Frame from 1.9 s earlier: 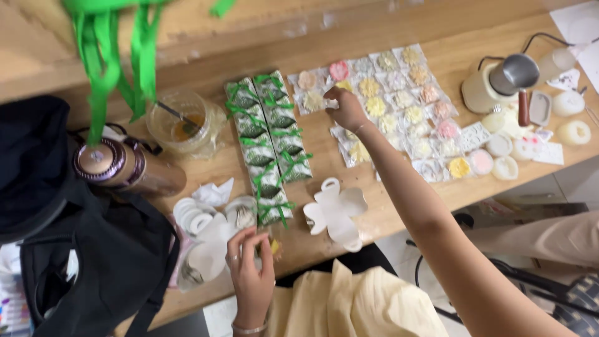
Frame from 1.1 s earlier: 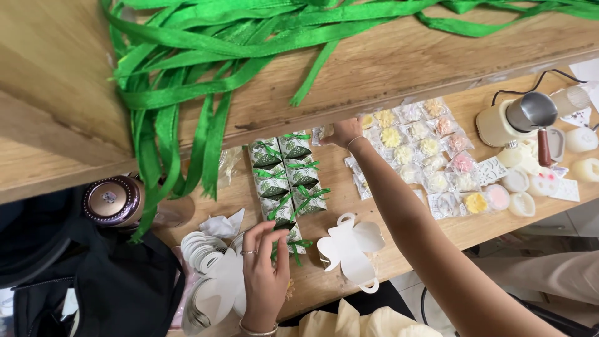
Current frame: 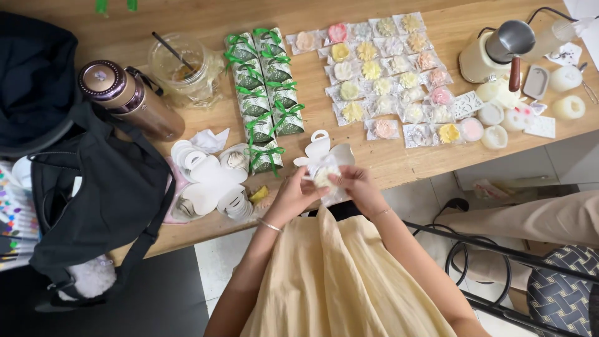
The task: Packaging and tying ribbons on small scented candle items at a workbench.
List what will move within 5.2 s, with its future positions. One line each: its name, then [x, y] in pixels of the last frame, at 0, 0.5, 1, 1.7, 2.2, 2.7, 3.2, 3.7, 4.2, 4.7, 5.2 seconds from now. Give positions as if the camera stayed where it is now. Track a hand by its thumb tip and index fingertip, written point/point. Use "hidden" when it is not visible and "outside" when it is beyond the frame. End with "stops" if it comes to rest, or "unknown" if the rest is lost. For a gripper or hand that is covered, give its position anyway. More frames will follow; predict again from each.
wrapped cream flower candle: [324, 177] [317, 165] [322, 171] hidden hidden hidden hidden hidden hidden hidden hidden
green and white folding paper gift box: [327, 162] [322, 167] [323, 173] [326, 175] [321, 175] [312, 183] [320, 187] [319, 185] stops
left hand: [327, 190]/[316, 171] [320, 190]/[326, 178] [325, 192]/[327, 179] [320, 177]/[315, 178] [319, 182]/[313, 172] [300, 174]/[294, 170] [323, 183]/[317, 177] [318, 182]/[311, 176] [318, 178]/[308, 173] [317, 177]/[307, 172] [312, 180]/[308, 171]
right hand: [332, 176]/[328, 174] [324, 168]/[331, 158] [323, 149]/[330, 126] [332, 164]/[330, 164] [327, 169]/[323, 164] [318, 175]/[317, 169] [326, 179]/[322, 170] [321, 184]/[318, 172] [350, 163]/[354, 153] [327, 182]/[329, 162] [315, 184]/[318, 172]

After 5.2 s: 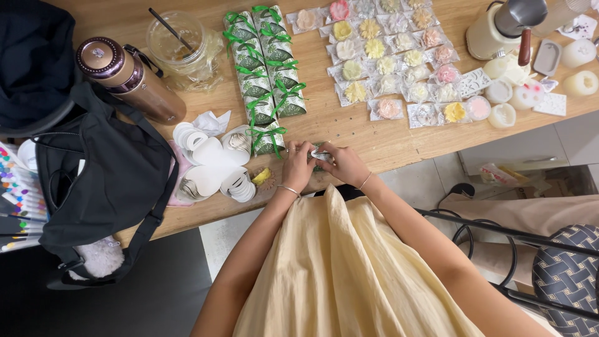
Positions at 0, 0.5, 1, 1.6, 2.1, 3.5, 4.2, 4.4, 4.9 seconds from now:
green and white folding paper gift box: [319, 157] [312, 158] [310, 162] [308, 162] [330, 147] stops
green satin ribbon: hidden hidden hidden hidden hidden outside outside [490, 41] [372, 147]
left hand: [315, 159]/[311, 149] [312, 148]/[306, 145] [304, 151]/[301, 151] [303, 149]/[296, 152] [316, 151]/[297, 140] outside outside [365, 16]/outside [316, 181]/[312, 179]
right hand: [318, 162]/[322, 150] [318, 155]/[317, 146] [318, 154]/[319, 144] [311, 154]/[317, 147] [330, 110]/[328, 105] outside outside outside [445, 103]/[441, 95]

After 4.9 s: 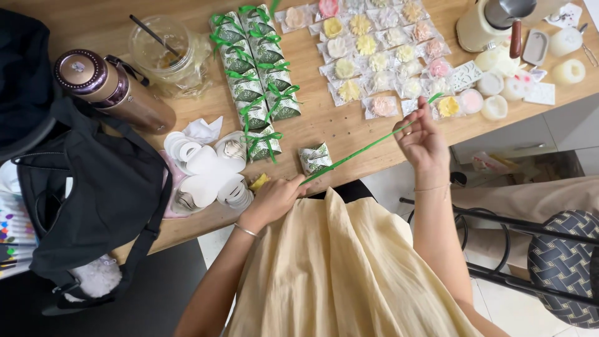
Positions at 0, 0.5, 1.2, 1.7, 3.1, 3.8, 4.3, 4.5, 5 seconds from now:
green and white folding paper gift box: [315, 159] [324, 165] [320, 162] [317, 163] [308, 170] stops
green satin ribbon: [360, 151] [359, 192] [332, 176] [322, 164] [314, 153] stops
left hand: [306, 187]/[303, 184] [324, 163]/[320, 150] [315, 162]/[318, 155] [299, 154]/[294, 155] [312, 146]/[309, 145] [312, 135]/[309, 129] [308, 151]/[302, 137] [310, 153]/[302, 140] [310, 146]/[302, 137]
right hand: [429, 105]/[425, 97] [377, 140]/[377, 138] [325, 163]/[321, 162] [328, 168]/[327, 161] [328, 141]/[317, 141] [319, 148]/[321, 140] [315, 155]/[310, 146] [316, 154]/[314, 149] [324, 148]/[326, 149]

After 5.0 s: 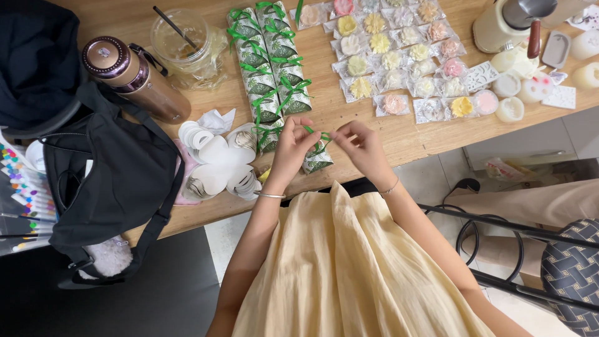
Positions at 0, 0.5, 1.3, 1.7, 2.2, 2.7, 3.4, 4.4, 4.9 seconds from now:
green and white folding paper gift box: [316, 158] [316, 158] [319, 149] [321, 152] [323, 159] [325, 154] [324, 161] stops
green satin ribbon: [319, 139] [314, 141] [318, 143] [321, 146] [323, 154] [325, 150] stops
left hand: [319, 134]/[311, 124] [288, 133]/[285, 124] [256, 156]/[254, 150] [305, 144]/[297, 125] [315, 153]/[319, 151] [313, 152]/[309, 154] [321, 152]/[324, 149] [326, 147]/[326, 146] [328, 152]/[326, 142]
right hand: [333, 136]/[335, 137] [353, 147]/[351, 151] [382, 126]/[386, 130] [350, 137]/[362, 116] [328, 159]/[335, 156] [343, 150]/[347, 152] [336, 147]/[334, 145] [336, 148]/[335, 143] [333, 152]/[329, 150]

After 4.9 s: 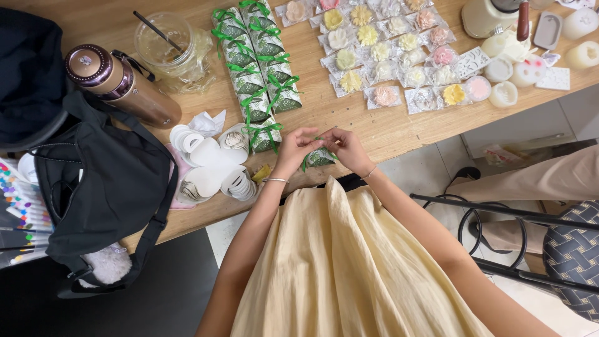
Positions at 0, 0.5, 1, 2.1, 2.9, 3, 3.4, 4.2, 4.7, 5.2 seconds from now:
green and white folding paper gift box: [318, 155] [318, 156] [322, 155] [320, 152] [320, 154] [321, 153] [319, 152] [315, 147] [314, 145] [301, 135]
green satin ribbon: [318, 141] [318, 141] [324, 142] [320, 143] [319, 145] [320, 145] [320, 143] [319, 144] [317, 143] [300, 132]
left hand: [320, 143]/[317, 133] [319, 142]/[316, 140] [323, 143]/[315, 140] [317, 145]/[316, 142] [315, 144]/[309, 139] [318, 146]/[310, 141] [324, 148]/[319, 152] [327, 158]/[325, 162] [323, 159]/[316, 163] [296, 144]/[291, 146]
right hand: [324, 143]/[321, 141] [323, 141]/[322, 140] [327, 136]/[325, 137] [324, 136]/[323, 137] [320, 142]/[321, 144] [322, 140]/[321, 141] [322, 139]/[321, 140] [314, 130]/[314, 126] [317, 125]/[318, 123] [324, 126]/[326, 127]

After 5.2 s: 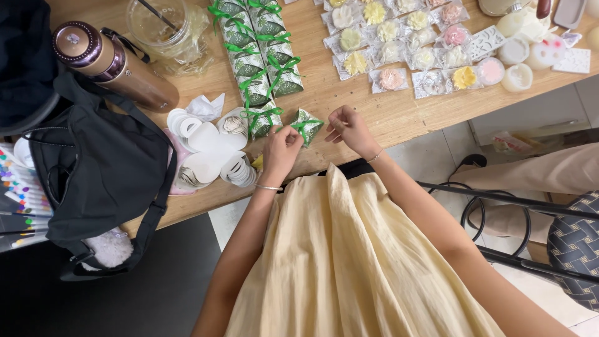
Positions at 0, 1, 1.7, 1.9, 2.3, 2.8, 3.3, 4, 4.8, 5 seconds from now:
green and white folding paper gift box: [306, 128] [306, 133] [301, 133] [305, 122] [313, 127] [319, 125] [321, 129] [319, 130] [309, 123] [298, 117]
green satin ribbon: [305, 124] [302, 126] [301, 124] [308, 115] [315, 122] [324, 117] [324, 121] [317, 124] [309, 119] [298, 113]
left hand: [301, 137]/[296, 138] [300, 121]/[295, 123] [296, 132]/[293, 129] [297, 132]/[291, 123] [309, 121]/[309, 101] [315, 115]/[309, 113] [318, 127]/[313, 116] [314, 129]/[316, 120] [302, 143]/[293, 122] [293, 161]/[284, 140]
right hand: [331, 118]/[333, 120] [319, 107]/[318, 107] [297, 124]/[311, 126] [313, 118]/[319, 114] [323, 136]/[328, 122] [334, 111]/[335, 111] [337, 112]/[337, 113] [331, 117]/[329, 112] [319, 134]/[321, 103] [307, 131]/[312, 94]

